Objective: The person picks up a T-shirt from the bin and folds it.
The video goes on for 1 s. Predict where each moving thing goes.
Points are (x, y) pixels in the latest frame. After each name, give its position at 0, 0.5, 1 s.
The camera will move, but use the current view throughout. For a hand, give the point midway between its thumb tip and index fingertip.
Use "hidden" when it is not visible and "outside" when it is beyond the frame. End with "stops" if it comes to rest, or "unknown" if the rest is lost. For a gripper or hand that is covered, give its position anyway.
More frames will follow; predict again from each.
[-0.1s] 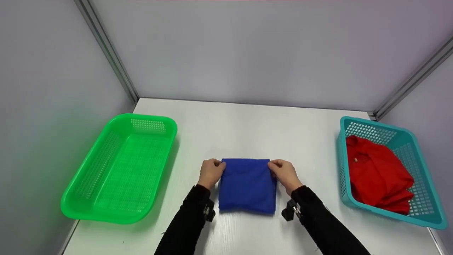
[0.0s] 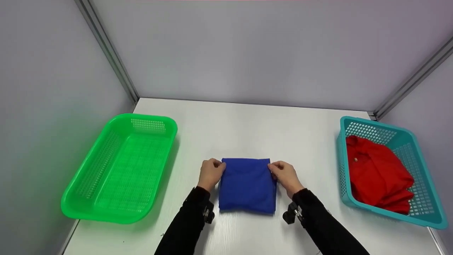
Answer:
left hand: (222, 165) (223, 175) (221, 194)
right hand: (267, 167) (266, 176) (270, 194)

